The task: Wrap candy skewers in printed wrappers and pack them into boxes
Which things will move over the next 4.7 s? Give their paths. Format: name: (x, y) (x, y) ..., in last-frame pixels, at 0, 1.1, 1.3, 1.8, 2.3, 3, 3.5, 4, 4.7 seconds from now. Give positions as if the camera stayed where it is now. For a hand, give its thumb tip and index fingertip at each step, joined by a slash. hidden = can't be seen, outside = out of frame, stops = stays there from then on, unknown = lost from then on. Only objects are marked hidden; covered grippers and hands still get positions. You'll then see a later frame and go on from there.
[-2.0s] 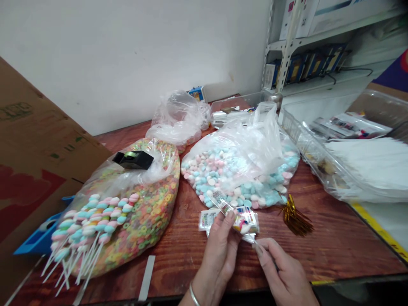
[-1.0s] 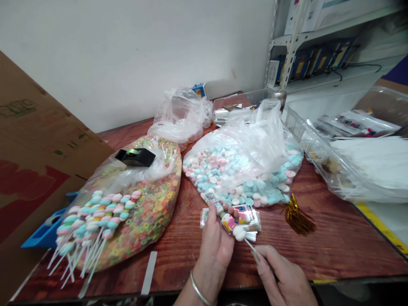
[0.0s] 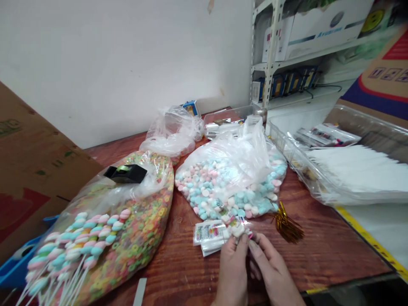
marshmallow candy skewer: (234, 225) (229, 221) (234, 223) (230, 216) (235, 215) (260, 221) (258, 218) (249, 213) (252, 214)
clear printed wrapper: (234, 225) (229, 221) (234, 223) (229, 213) (234, 213) (262, 221) (259, 217) (249, 210) (253, 211)
gold twist tie: hidden hidden hidden (276, 210) (259, 249) (245, 228) (246, 231) (245, 229) (248, 233)
left hand: (247, 233)/(252, 235) (245, 236)/(241, 230) (246, 235)/(242, 231) (244, 233)/(242, 231) (246, 231)/(249, 230) (241, 230)/(250, 239) (241, 234)/(248, 226) (245, 227)/(250, 229) (249, 233)/(252, 218)
right hand: (250, 242)/(245, 241) (284, 230)/(278, 232) (282, 205)/(277, 208) (277, 196)/(273, 199) (272, 266)/(262, 254) (257, 248)/(254, 253) (250, 235)/(250, 244) (254, 232)/(249, 234) (256, 239)/(252, 243)

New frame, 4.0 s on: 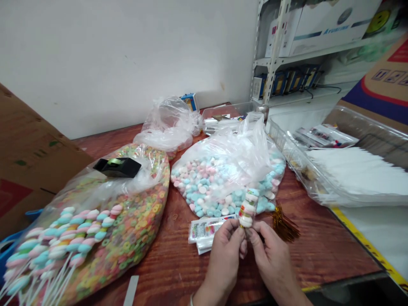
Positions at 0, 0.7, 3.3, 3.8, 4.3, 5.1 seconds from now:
clear printed wrapper: hidden hidden (206, 230) (220, 231) (222, 233) (227, 243)
left hand: (243, 226)/(248, 228) (248, 233)/(251, 217) unknown
right hand: (252, 231)/(247, 233) (254, 239)/(251, 242) (220, 229)/(221, 229) (228, 228)/(227, 228) (242, 225)/(233, 223) (244, 243)/(245, 253)

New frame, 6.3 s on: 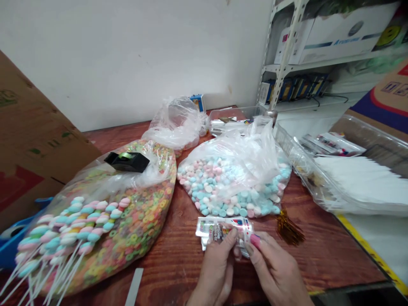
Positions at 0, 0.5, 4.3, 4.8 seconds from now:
clear printed wrapper: (235, 237) (229, 236) (206, 233) (218, 234)
left hand: (235, 229)/(236, 232) (226, 229)/(226, 234) (211, 227)/(212, 226) (219, 219)/(223, 225)

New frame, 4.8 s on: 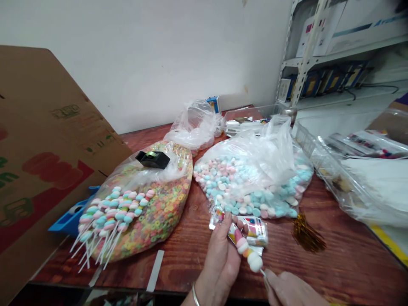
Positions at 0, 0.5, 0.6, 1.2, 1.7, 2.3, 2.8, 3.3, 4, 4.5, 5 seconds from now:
clear printed wrapper: (229, 227) (231, 225) (232, 226) (236, 225) (230, 221) (242, 223) (241, 220) (249, 212) (259, 215) (255, 208) (286, 215)
marshmallow candy skewer: (245, 248) (243, 241) (245, 239) (242, 237) (238, 229) (241, 220) (241, 220) (249, 213) (259, 217) (255, 210) (285, 216)
gold twist tie: hidden hidden hidden hidden hidden hidden hidden hidden hidden (319, 214) (267, 218)
left hand: (230, 213)/(234, 218) (225, 209)/(234, 216) (225, 209)/(234, 215) (233, 212)/(242, 220) (235, 211)/(238, 211) (248, 221)/(253, 223) (252, 227)/(260, 223) (258, 232)/(262, 241) (270, 233)/(268, 233) (265, 225)/(264, 225) (262, 225)/(268, 219)

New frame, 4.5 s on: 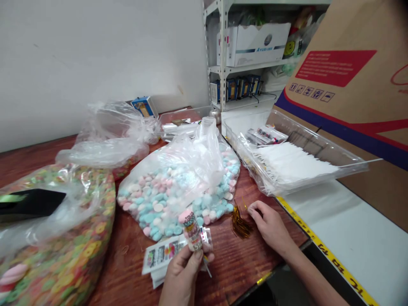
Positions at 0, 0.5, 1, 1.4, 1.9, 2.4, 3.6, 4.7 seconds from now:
clear printed wrapper: (192, 231) (220, 226) (209, 223) (202, 222) (207, 223) (205, 221) (208, 221) (210, 222)
marshmallow candy skewer: (193, 233) (219, 227) (208, 225) (201, 224) (207, 226) (204, 224) (207, 223) (210, 225)
gold twist tie: (247, 208) (204, 238) (200, 247) (201, 245) (202, 248) (201, 245) (201, 249) (206, 244)
left hand: (201, 249)/(204, 246) (201, 248)/(206, 237) (198, 244)/(201, 243) (198, 240)/(200, 241) (202, 244)/(202, 243) (199, 242)/(200, 239) (195, 245)/(200, 241) (205, 244)/(207, 244)
right hand: (251, 209)/(251, 216) (211, 252)/(210, 260) (208, 252)/(205, 255) (215, 243)/(211, 249) (209, 253)/(209, 264) (218, 257)/(218, 272) (250, 233)/(248, 228) (211, 245)/(210, 248)

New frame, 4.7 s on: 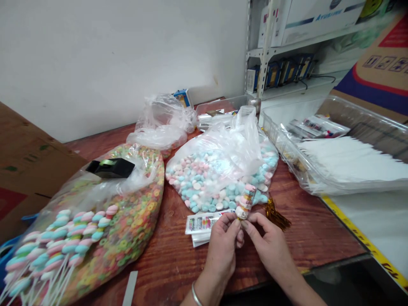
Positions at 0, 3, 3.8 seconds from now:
clear printed wrapper: hidden (207, 226) (221, 231)
left hand: (240, 219)/(242, 220) (174, 275)/(182, 270) (216, 230)/(217, 221)
right hand: (246, 221)/(244, 224) (224, 218)/(224, 222) (230, 233)/(229, 233)

